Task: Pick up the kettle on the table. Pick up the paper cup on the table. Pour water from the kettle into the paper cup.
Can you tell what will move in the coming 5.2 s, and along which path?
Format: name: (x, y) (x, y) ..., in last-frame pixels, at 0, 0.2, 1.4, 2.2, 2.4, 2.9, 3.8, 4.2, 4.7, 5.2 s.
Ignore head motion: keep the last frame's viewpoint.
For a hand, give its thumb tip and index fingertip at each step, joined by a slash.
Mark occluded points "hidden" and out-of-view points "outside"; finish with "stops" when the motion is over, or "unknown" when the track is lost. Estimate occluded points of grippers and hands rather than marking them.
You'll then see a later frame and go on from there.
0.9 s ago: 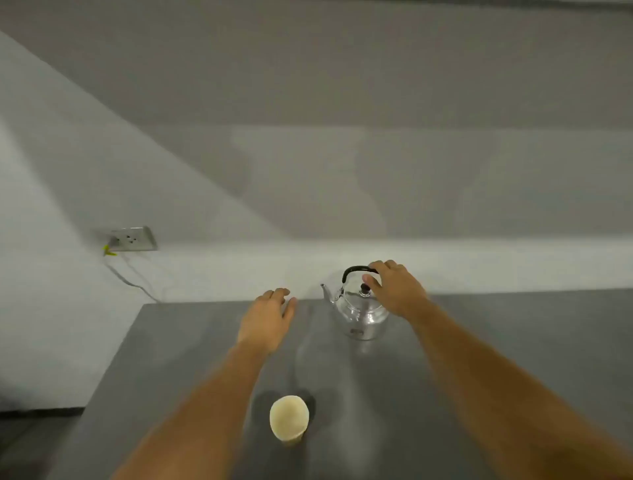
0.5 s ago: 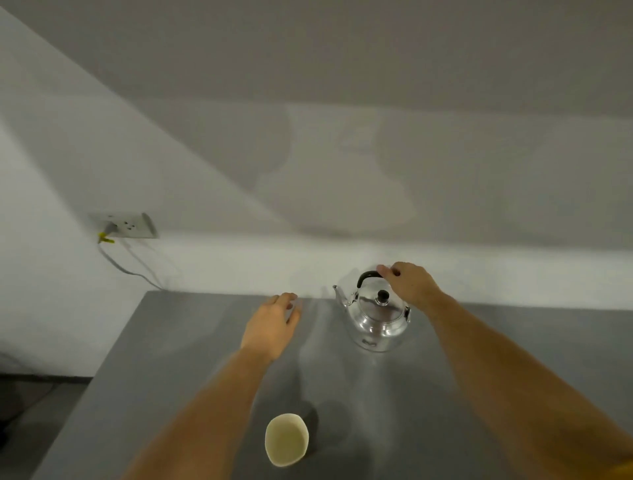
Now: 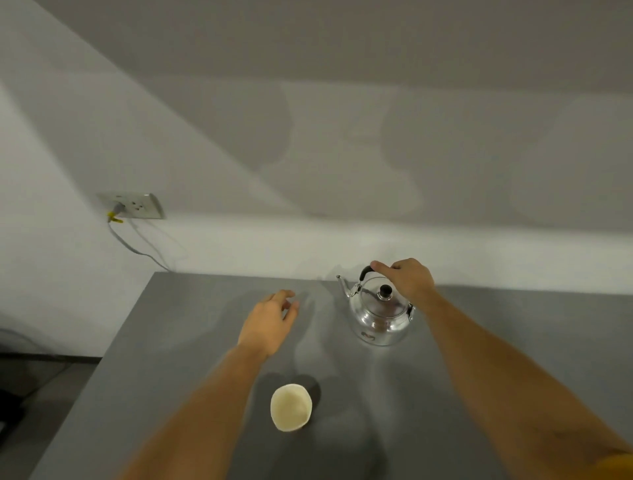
silver metal kettle with black handle: (381, 312) (381, 329) (378, 428) (374, 426) (378, 423) (383, 413) (386, 408) stops
cream paper cup: (291, 408) (291, 408) (289, 411) (287, 411) (288, 412) (287, 414) (284, 421) (283, 425) (282, 427) (281, 430)
left hand: (295, 302)/(292, 294) (291, 320)/(288, 312) (312, 434)/(290, 401) (312, 426)/(291, 398) stops
right hand: (372, 263)/(401, 283) (373, 279)/(405, 300) (344, 373)/(395, 392) (310, 383)/(350, 395) (312, 384)/(348, 394) (317, 379)/(344, 390) (315, 378)/(339, 387) (314, 380)/(337, 389) stops

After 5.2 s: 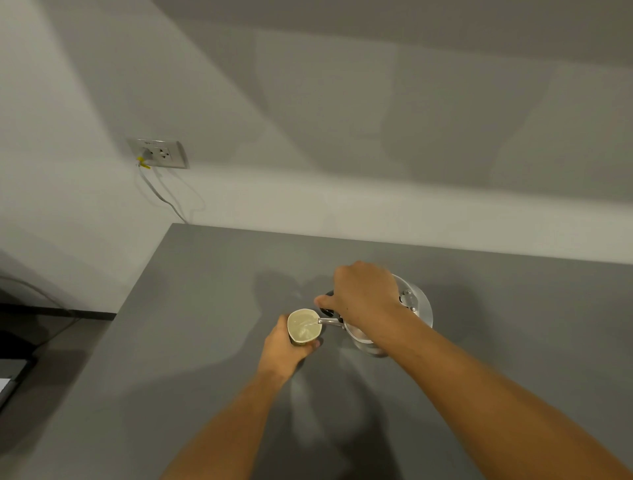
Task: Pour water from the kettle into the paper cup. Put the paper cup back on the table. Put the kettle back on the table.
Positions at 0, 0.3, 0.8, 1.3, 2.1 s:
silver metal kettle with black handle: (387, 315) (384, 322) (380, 329) (384, 260) (366, 245)
cream paper cup: (305, 327) (305, 327) (305, 328) (311, 293) (311, 293)
left hand: (323, 343)/(306, 323) (324, 342)/(306, 323) (318, 351)/(301, 322) (276, 302)/(278, 287) (288, 257)/(285, 251)
right hand: (327, 295)/(347, 297) (331, 299)/(353, 302) (346, 291)/(389, 293) (374, 222)/(400, 239) (363, 205)/(377, 223)

